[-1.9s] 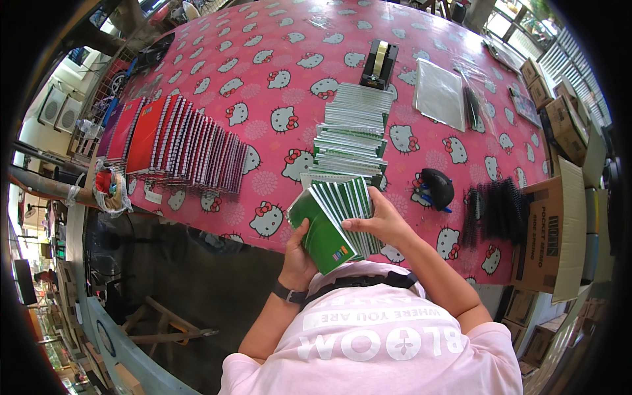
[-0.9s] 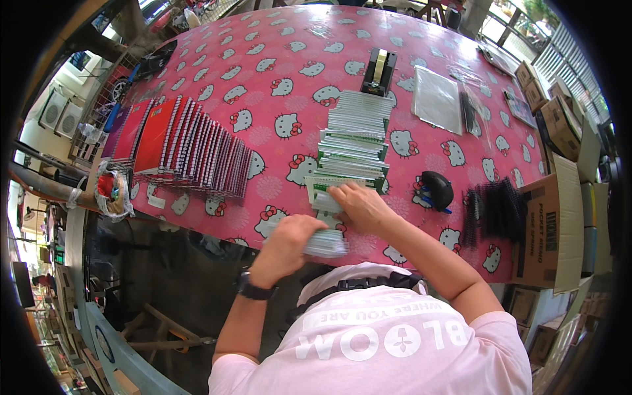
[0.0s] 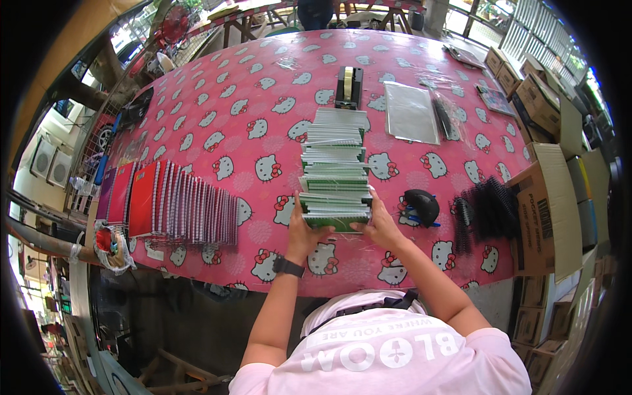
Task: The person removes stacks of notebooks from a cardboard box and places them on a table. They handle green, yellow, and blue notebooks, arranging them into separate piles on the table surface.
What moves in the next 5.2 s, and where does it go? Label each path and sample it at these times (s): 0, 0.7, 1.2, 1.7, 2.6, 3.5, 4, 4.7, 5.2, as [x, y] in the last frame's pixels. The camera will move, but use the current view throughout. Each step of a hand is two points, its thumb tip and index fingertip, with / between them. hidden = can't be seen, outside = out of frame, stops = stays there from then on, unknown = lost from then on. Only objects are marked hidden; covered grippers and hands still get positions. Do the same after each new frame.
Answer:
stack of green notebooks: [336, 210] [348, 219] stops
thick stack of yellow notebooks: hidden hidden hidden [597, 192] [566, 170] [561, 176] [570, 178] [576, 147] [496, 162]
left hand: [333, 230]/[297, 192] [351, 168]/[314, 137] [349, 165]/[335, 141] [598, 193]/[591, 189] [569, 175]/[555, 169] [572, 167]/[557, 176] [580, 171]/[573, 176] [577, 134]/[580, 139] [484, 173]/[490, 149]
right hand: [352, 226]/[374, 186] [356, 237]/[385, 189] [479, 300]/[480, 266] [602, 247]/[601, 241] [574, 165]/[570, 172] [574, 165]/[560, 173] [580, 170]/[565, 177] [582, 161]/[574, 160] [528, 165]/[509, 133]

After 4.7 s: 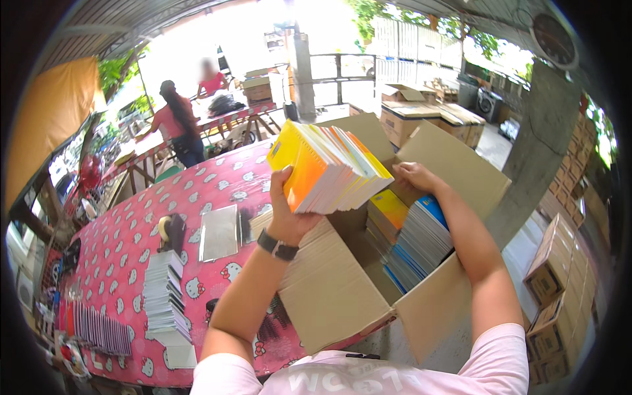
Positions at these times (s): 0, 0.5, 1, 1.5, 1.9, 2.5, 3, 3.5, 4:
thick stack of yellow notebooks: [328, 168] [191, 267] [160, 305] [160, 357] [167, 353] [174, 345] [194, 266] [203, 268] [199, 265]
left hand: [284, 167]/[317, 158] [165, 283]/[183, 260] [140, 317]/[152, 301] [142, 356]/[167, 345] [155, 356]/[137, 339] [157, 356]/[173, 346] [184, 262]/[197, 262] [198, 259]/[209, 263] [207, 247]/[209, 251]
right hand: [397, 160]/[396, 166] [193, 260]/[211, 232] [167, 293]/[178, 276] [166, 333]/[171, 323] [187, 349]/[191, 331] [189, 337]/[197, 318] [204, 253]/[203, 257] [201, 272]/[212, 268] [194, 281]/[214, 273]

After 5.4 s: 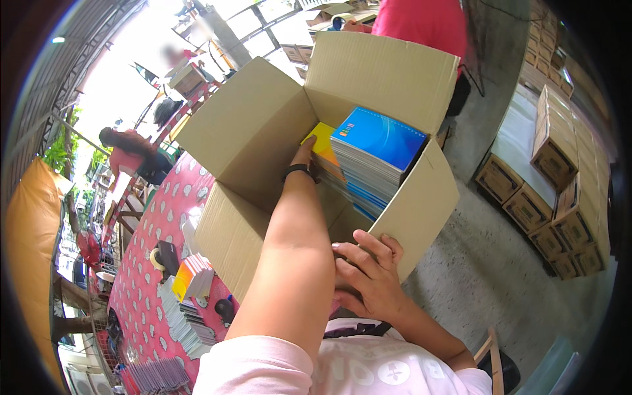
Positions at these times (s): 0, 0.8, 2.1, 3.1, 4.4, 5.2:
stack of yellow notebooks: [322, 144] [325, 134] [326, 131] [203, 321] hidden hidden
stack of yellow notebooks: hidden hidden hidden hidden [296, 185] [328, 167]
left hand: [314, 139]/[316, 151] [304, 130]/[298, 135] [322, 121]/[307, 120] [206, 338]/[194, 307] [254, 125]/[265, 131] [319, 153]/[323, 154]
right hand: [329, 295]/[334, 266] [325, 291]/[324, 264] [336, 280]/[334, 254] [211, 329]/[211, 293] [341, 266]/[346, 251] [323, 284]/[331, 278]

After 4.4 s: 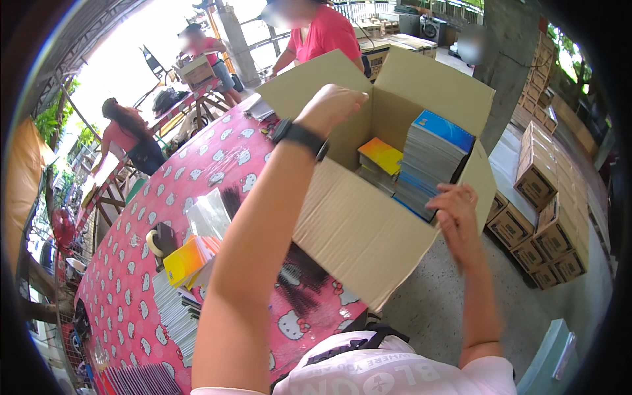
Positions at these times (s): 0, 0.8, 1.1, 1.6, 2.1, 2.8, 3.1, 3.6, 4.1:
stack of yellow notebooks: [381, 157] [361, 166] [362, 159] [353, 91] [190, 281] [224, 290] [232, 305] stops
left hand: [358, 98]/[362, 106] [357, 152]/[357, 154] [359, 143]/[356, 146] [330, 60]/[315, 61] [186, 276]/[170, 260] [222, 291]/[214, 276] [229, 303]/[229, 286] [233, 311]/[222, 285] [369, 147]/[366, 138]
right hand: [437, 216]/[437, 206] [417, 237]/[421, 233] [414, 237]/[417, 227] [432, 218]/[427, 213] [454, 197]/[441, 195] [457, 197]/[444, 197] [456, 199]/[445, 200] [455, 202]/[442, 204] [438, 213]/[431, 215]

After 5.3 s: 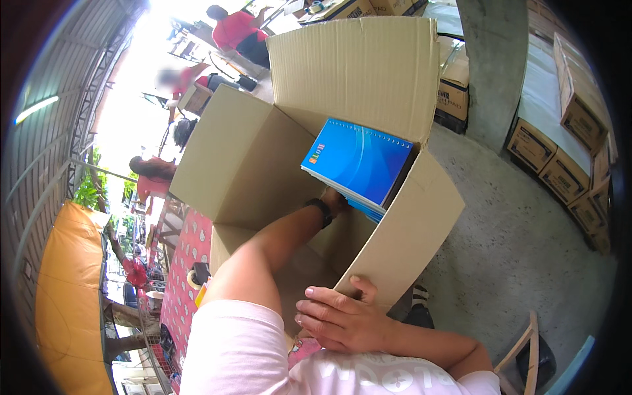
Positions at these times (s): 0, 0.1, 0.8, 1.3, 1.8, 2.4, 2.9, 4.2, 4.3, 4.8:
stack of yellow notebooks: hidden hidden [313, 189] [144, 327] [228, 383] [251, 358] [249, 339] [252, 338] [252, 338] [245, 339]
black pouch with blue-handled pliers: [259, 332] [259, 332] [259, 332] [259, 332] [269, 333] [266, 329] [257, 266] [249, 283] stops
left hand: [347, 174]/[355, 178] [348, 174]/[355, 178] [309, 179]/[310, 175] [151, 341]/[145, 325] [235, 394]/[232, 380] [259, 360]/[264, 345] [263, 339]/[263, 329] [269, 349]/[269, 342] [269, 347]/[269, 341] [277, 341]/[254, 330]
right hand: [314, 330]/[305, 318] [314, 329]/[304, 317] [313, 327]/[301, 315] outside [289, 339]/[270, 320] [288, 336]/[276, 328] [266, 264]/[255, 256] [255, 301]/[259, 291] [253, 300]/[258, 290] [250, 306]/[251, 295]

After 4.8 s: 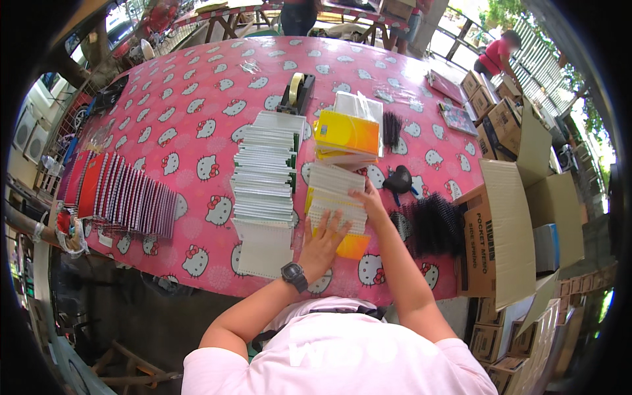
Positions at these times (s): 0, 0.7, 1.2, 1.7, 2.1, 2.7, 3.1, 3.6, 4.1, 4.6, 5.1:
thick stack of yellow notebooks: [347, 136] [347, 136] [347, 136] [357, 137] [369, 142] [348, 232] [340, 233] [344, 234] stops
stack of yellow notebooks: [341, 225] [343, 211] stops
left hand: [330, 252]/[346, 222] [341, 227]/[348, 199] [338, 187]/[325, 153] [327, 119]/[325, 125] [329, 129]/[311, 122] [329, 257]/[315, 206] [328, 252]/[315, 204] [318, 252]/[333, 215] [331, 262]/[334, 216] [317, 253]/[331, 225] [311, 244]/[331, 217]
right hand: [349, 190]/[353, 181] [355, 180]/[349, 174] [391, 176]/[385, 170] [378, 132]/[371, 138] [393, 138]/[385, 138] [365, 255]/[382, 217] [337, 253]/[361, 210] [345, 257]/[356, 219] [343, 279]/[342, 260] [313, 206]/[332, 169] [370, 194]/[372, 184]

